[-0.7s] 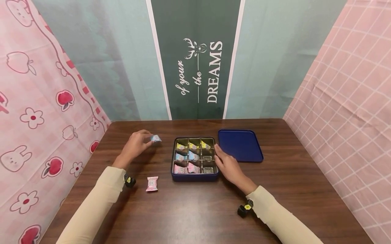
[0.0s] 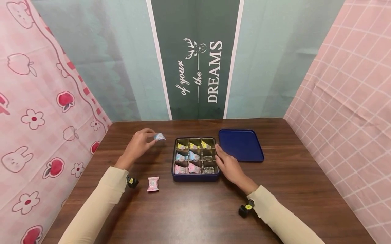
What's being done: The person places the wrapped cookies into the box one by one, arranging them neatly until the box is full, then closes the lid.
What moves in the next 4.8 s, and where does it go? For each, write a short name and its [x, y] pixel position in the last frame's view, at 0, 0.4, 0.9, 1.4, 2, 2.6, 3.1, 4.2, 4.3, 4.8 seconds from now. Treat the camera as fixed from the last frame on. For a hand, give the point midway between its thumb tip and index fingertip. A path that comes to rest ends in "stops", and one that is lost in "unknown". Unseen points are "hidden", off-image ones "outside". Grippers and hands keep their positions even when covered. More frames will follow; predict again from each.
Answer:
light blue wrapped cookie: [159, 137] [161, 134] [167, 135] [173, 136] [180, 137] [191, 142] [196, 144] [205, 154] [206, 154] [210, 156]
left hand: [159, 138] [161, 135] [168, 136] [174, 137] [181, 139] [193, 143] [197, 144] [208, 155] [209, 155] [213, 157]

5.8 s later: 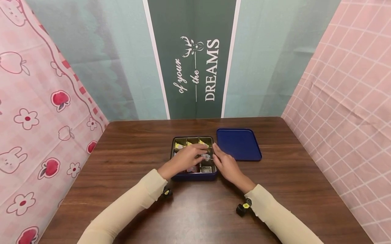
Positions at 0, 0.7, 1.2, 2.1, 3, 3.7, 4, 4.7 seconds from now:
left hand: [210, 156] [200, 155] [193, 156] [187, 163] [178, 166] [164, 170] [158, 173] [154, 179]

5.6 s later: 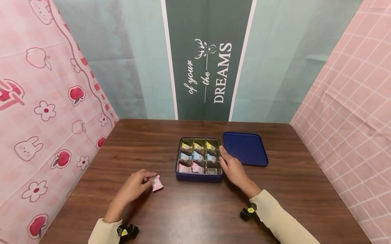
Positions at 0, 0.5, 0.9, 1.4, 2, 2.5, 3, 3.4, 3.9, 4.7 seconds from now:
pink wrapped cookie: [156, 183] [159, 184] [161, 185] [161, 185] [162, 185] [162, 184] [162, 184] [162, 182] [165, 176] [172, 172]
left hand: [157, 180] [156, 179] [157, 182] [161, 186] [162, 185] [162, 185] [162, 188] [162, 184] [164, 179] [172, 175]

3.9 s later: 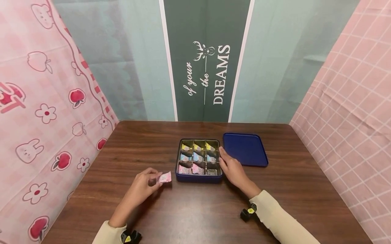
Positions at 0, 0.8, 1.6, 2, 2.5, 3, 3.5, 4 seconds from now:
pink wrapped cookie: [165, 178] [172, 173] [178, 170] [182, 168] [186, 166] [192, 164] [198, 161] [204, 159]
left hand: [164, 180] [172, 176] [178, 173] [182, 171] [187, 169] [192, 167] [198, 163] [204, 161]

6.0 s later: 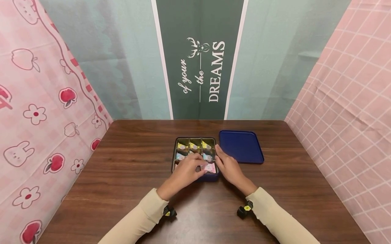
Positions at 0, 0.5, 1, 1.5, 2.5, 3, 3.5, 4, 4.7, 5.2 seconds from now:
left hand: [211, 169] [213, 169] [214, 170] [214, 170] [223, 137] [228, 139] [231, 138] [231, 138] [231, 135] [225, 130]
right hand: [220, 152] [220, 153] [219, 152] [220, 152] [234, 145] [257, 143] [260, 146] [261, 149] [268, 145] [272, 135]

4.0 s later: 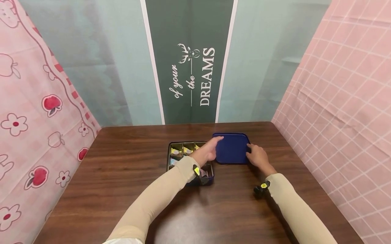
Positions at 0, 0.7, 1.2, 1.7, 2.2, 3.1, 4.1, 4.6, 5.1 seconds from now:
dark blue tin lid: [232, 148] [234, 145] [236, 140] [235, 140] [233, 137] [213, 137] [193, 131] [188, 132] [187, 130]
left hand: [224, 141] [224, 137] [219, 133] [216, 136] [217, 137] [194, 131] [173, 125] [167, 128] [167, 126]
right hand: [252, 149] [260, 145] [262, 136] [264, 135] [262, 134] [239, 135] [218, 127] [214, 130] [214, 129]

